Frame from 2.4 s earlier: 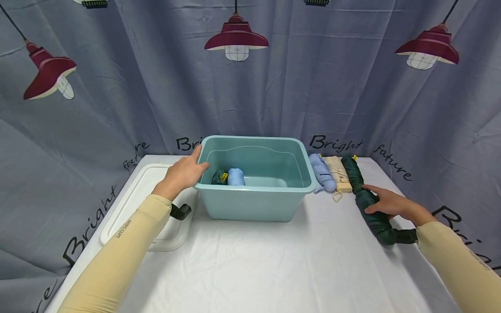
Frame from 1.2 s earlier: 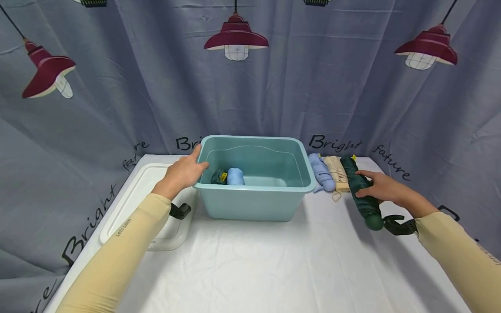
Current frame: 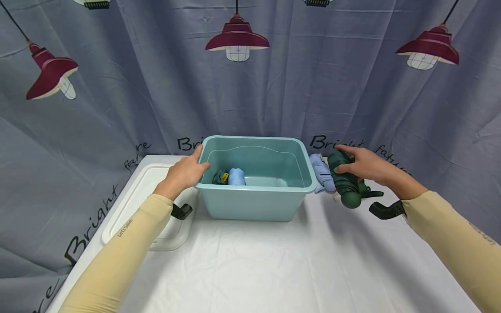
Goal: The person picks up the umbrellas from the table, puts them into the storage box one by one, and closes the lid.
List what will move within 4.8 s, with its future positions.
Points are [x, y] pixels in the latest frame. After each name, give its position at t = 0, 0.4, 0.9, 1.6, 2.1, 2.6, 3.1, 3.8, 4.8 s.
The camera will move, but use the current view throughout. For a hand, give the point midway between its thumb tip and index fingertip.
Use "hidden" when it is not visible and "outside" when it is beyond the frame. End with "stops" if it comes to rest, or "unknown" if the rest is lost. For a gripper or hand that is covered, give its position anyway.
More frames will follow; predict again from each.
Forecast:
dark green folded umbrella: [344, 177] [331, 170] [314, 163] [291, 157] [277, 159] [269, 164] [263, 173] [256, 178] [252, 179]
right hand: [341, 158] [329, 150] [312, 143] [289, 140] [275, 144] [265, 152] [257, 161] [252, 174] [253, 182]

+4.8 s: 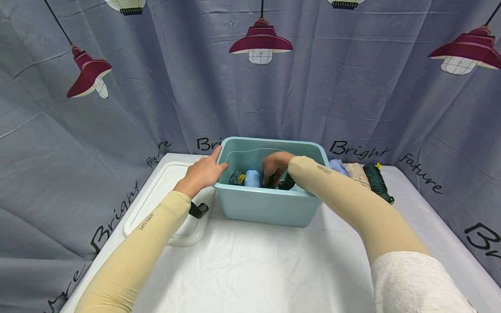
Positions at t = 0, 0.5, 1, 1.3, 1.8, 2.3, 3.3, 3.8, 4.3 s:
right hand: [270, 184] [268, 177] [271, 177] [272, 175] [276, 172] [289, 165] [332, 152] [348, 155] [356, 160]

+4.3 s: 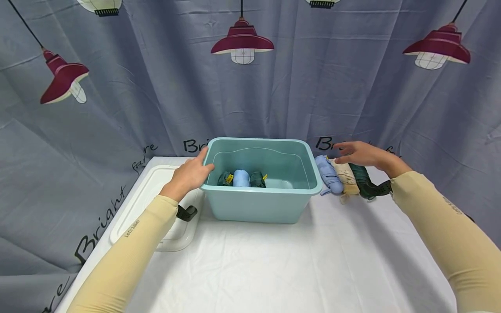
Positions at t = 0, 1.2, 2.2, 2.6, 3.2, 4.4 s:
right hand: [339, 155] [361, 165] [365, 172] [364, 172] [368, 172] [370, 165]

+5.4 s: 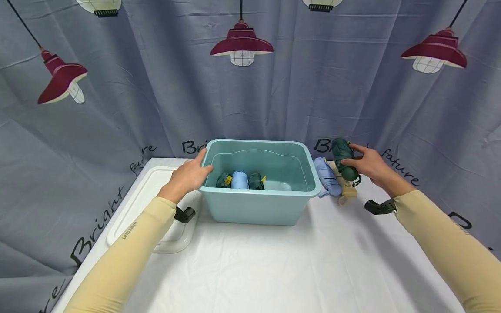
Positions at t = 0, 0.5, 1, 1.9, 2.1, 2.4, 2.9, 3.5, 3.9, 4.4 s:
dark green folded umbrella: [345, 160] [336, 154] [328, 153] [305, 157] [300, 160] [292, 164] [281, 169] [278, 172] [274, 173] [274, 179]
right hand: [352, 151] [343, 145] [334, 144] [310, 150] [303, 153] [293, 156] [282, 164] [277, 166] [273, 172] [272, 180]

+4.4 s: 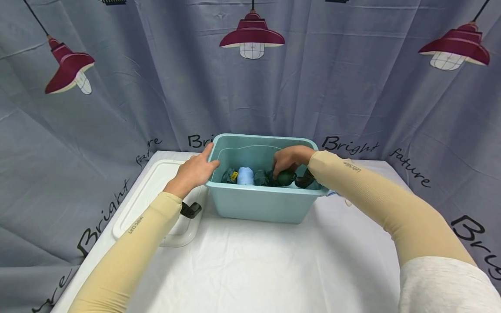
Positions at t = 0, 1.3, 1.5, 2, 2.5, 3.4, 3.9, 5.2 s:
right hand: [279, 177] [277, 177] [278, 173] [284, 160] [299, 147] [332, 136] [343, 143] [356, 160]

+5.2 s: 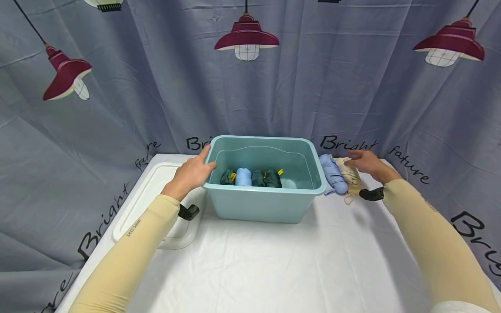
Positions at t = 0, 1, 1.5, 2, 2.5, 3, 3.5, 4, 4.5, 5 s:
beige folded umbrella: [350, 176] [350, 176] [350, 176] [349, 176] [349, 177] [352, 177] [355, 174] [353, 168] [349, 165] [340, 162]
right hand: [354, 159] [354, 167] [354, 168] [354, 168] [353, 172] [355, 171] [360, 167] [357, 161] [351, 157] [342, 153]

